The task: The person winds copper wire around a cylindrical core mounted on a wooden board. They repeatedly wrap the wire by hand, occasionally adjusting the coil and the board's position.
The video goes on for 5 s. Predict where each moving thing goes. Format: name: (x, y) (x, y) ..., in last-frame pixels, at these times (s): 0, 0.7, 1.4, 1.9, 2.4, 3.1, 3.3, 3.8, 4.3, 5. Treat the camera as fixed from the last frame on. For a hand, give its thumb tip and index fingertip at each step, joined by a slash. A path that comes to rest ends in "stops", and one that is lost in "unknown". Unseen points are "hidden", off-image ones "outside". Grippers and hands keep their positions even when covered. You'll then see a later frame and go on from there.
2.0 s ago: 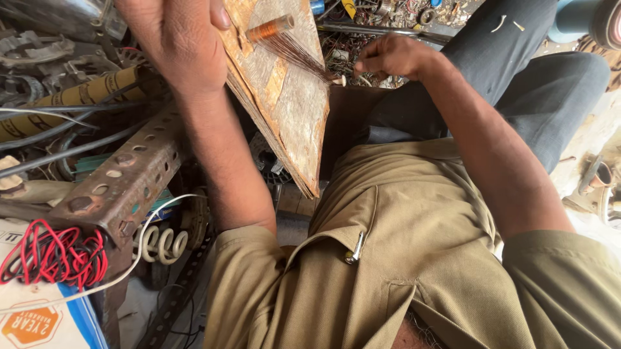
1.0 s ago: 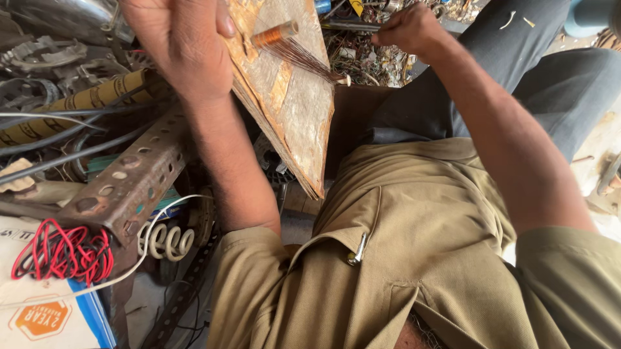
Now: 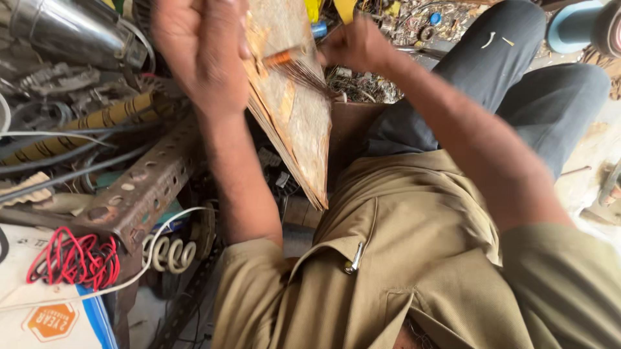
wooden winding board with pegs: (290, 92) (297, 81) (309, 87) (300, 86) (305, 91) (323, 65) (320, 67) (318, 69) (318, 68) (317, 83)
copper wire coil: (305, 75) (313, 66) (323, 71) (321, 67) (325, 71) (301, 75) (321, 71) (301, 77) (320, 73) (314, 77)
right hand: (322, 53)/(338, 53) (317, 16)/(323, 18) (323, 14)/(327, 9) (348, 80)/(357, 81) (345, 124)/(356, 127) (354, 117)/(360, 112) (336, 151)/(336, 145) (341, 74)/(344, 76) (342, 150)/(337, 142) (375, 51)/(371, 59)

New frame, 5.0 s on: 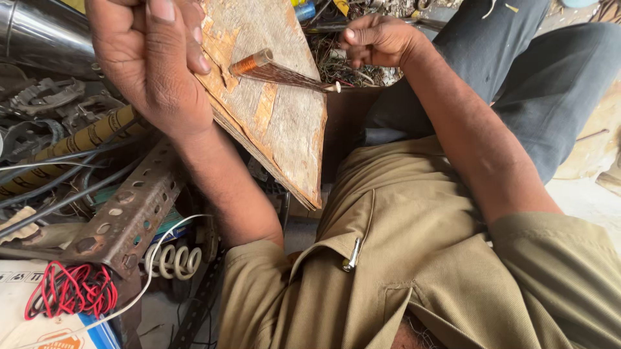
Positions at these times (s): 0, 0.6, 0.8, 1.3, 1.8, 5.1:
wooden winding board with pegs: (267, 95) (265, 92) (276, 114) (259, 88) (265, 90) (272, 98)
left hand: (160, 5)/outside (169, 9)/outside (178, 4)/outside outside outside outside
right hand: (346, 41)/(343, 50) (335, 128)/(343, 124) (285, 52)/(294, 46) (347, 95)/(351, 91) (295, 23)/(306, 21) (340, 130)/(352, 123)

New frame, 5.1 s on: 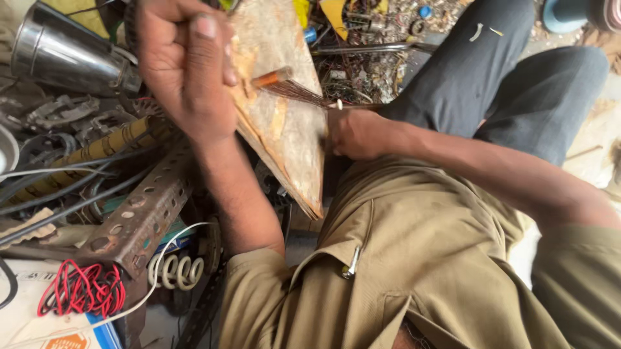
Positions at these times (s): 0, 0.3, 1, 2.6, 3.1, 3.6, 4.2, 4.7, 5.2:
wooden winding board with pegs: (281, 105) (292, 111) (289, 115) (283, 63) (240, 118) (297, 89) (292, 106) stops
copper wire coil: (300, 94) (308, 95) (302, 96) (294, 64) (262, 125) (312, 82) (311, 100) stops
left hand: (197, 13)/(207, 5) (225, 22)/(231, 22) (211, 25)/(219, 24) (208, 26)/(212, 32) (181, 30)/(183, 27) (192, 57)/(195, 52) (193, 40)/(195, 46) (192, 37)/(194, 43) (191, 41)/(192, 48)
right hand: (340, 141)/(352, 135) (297, 27)/(304, 27) (295, 57)/(287, 52) unknown

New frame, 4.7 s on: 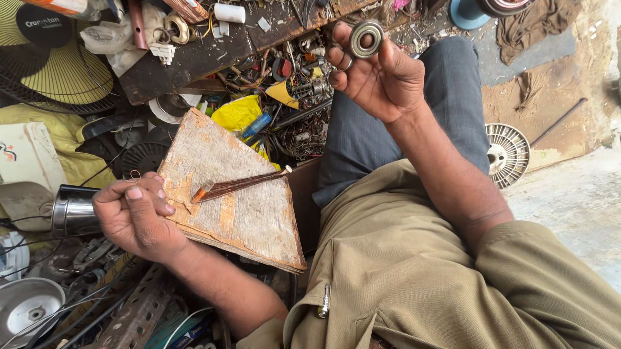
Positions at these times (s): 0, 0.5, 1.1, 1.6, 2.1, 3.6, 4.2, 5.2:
wooden winding board with pegs: (228, 194) (226, 193) (216, 198) (198, 196) (190, 196) (209, 222) (197, 211) (205, 227)
copper wire coil: (241, 183) (238, 184) (230, 188) (212, 189) (206, 188) hidden (258, 183) (252, 172)
metal ball bearing: (366, 40) (349, 38) (303, 41) hidden hidden hidden hidden hidden
left hand: (130, 190)/(136, 191) (130, 193)/(136, 194) (129, 201)/(137, 201) (133, 203)/(136, 202) (130, 194)/(136, 193) (150, 205)/(152, 202) (134, 211)/(136, 207) (136, 196)/(142, 185)
right hand: (392, 42)/(358, 38) (371, 44)/(343, 29) (312, 43)/(311, 44) (229, 60)/(229, 56) (246, 73)/(237, 57) unknown

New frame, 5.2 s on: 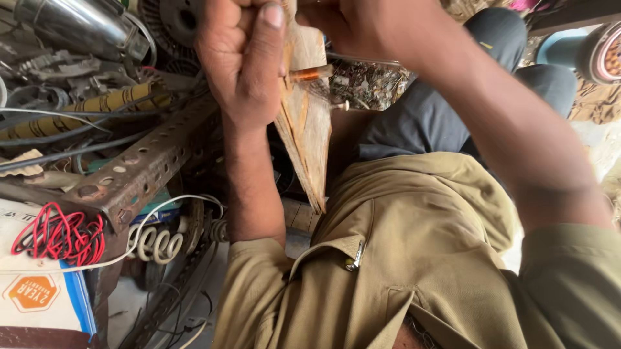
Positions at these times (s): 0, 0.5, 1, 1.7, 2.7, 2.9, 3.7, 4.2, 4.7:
wooden winding board with pegs: (304, 109) (286, 93) (295, 99) (297, 102) (294, 90) (297, 85) (301, 94) (295, 91) (299, 98)
copper wire coil: (307, 88) (308, 80) (315, 87) hidden (308, 78) (312, 73) (311, 76) (309, 79) (313, 88)
left hand: (259, 7)/(270, 0) outside (238, 7)/(251, 10) (249, 13)/(262, 6) outside outside (250, 2)/outside outside (244, 7)/outside

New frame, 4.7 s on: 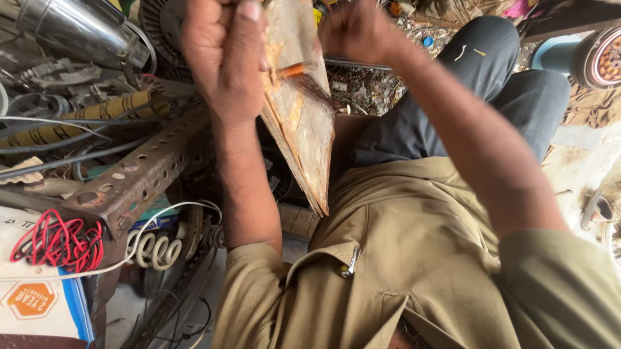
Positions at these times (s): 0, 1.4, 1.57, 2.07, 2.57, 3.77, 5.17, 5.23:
wooden winding board with pegs: (298, 99) (317, 57) (327, 91) (332, 89) (341, 87) (313, 89) (300, 79) (297, 82)
copper wire coil: (311, 88) (301, 74) (325, 93) (309, 96) (299, 96) (303, 97) (314, 73) (308, 72)
left hand: (242, 6)/outside outside (262, 0)/(260, 4) outside/(253, 0) (275, 1)/(269, 9) (253, 3)/(252, 6) outside outside
right hand: (318, 50)/(321, 52) (326, 122)/(328, 116) (327, 6)/outside (340, 148)/(345, 146) (339, 89)/(351, 89) (348, 106)/(349, 106) (337, 149)/(341, 151) (335, 118)/(335, 119)

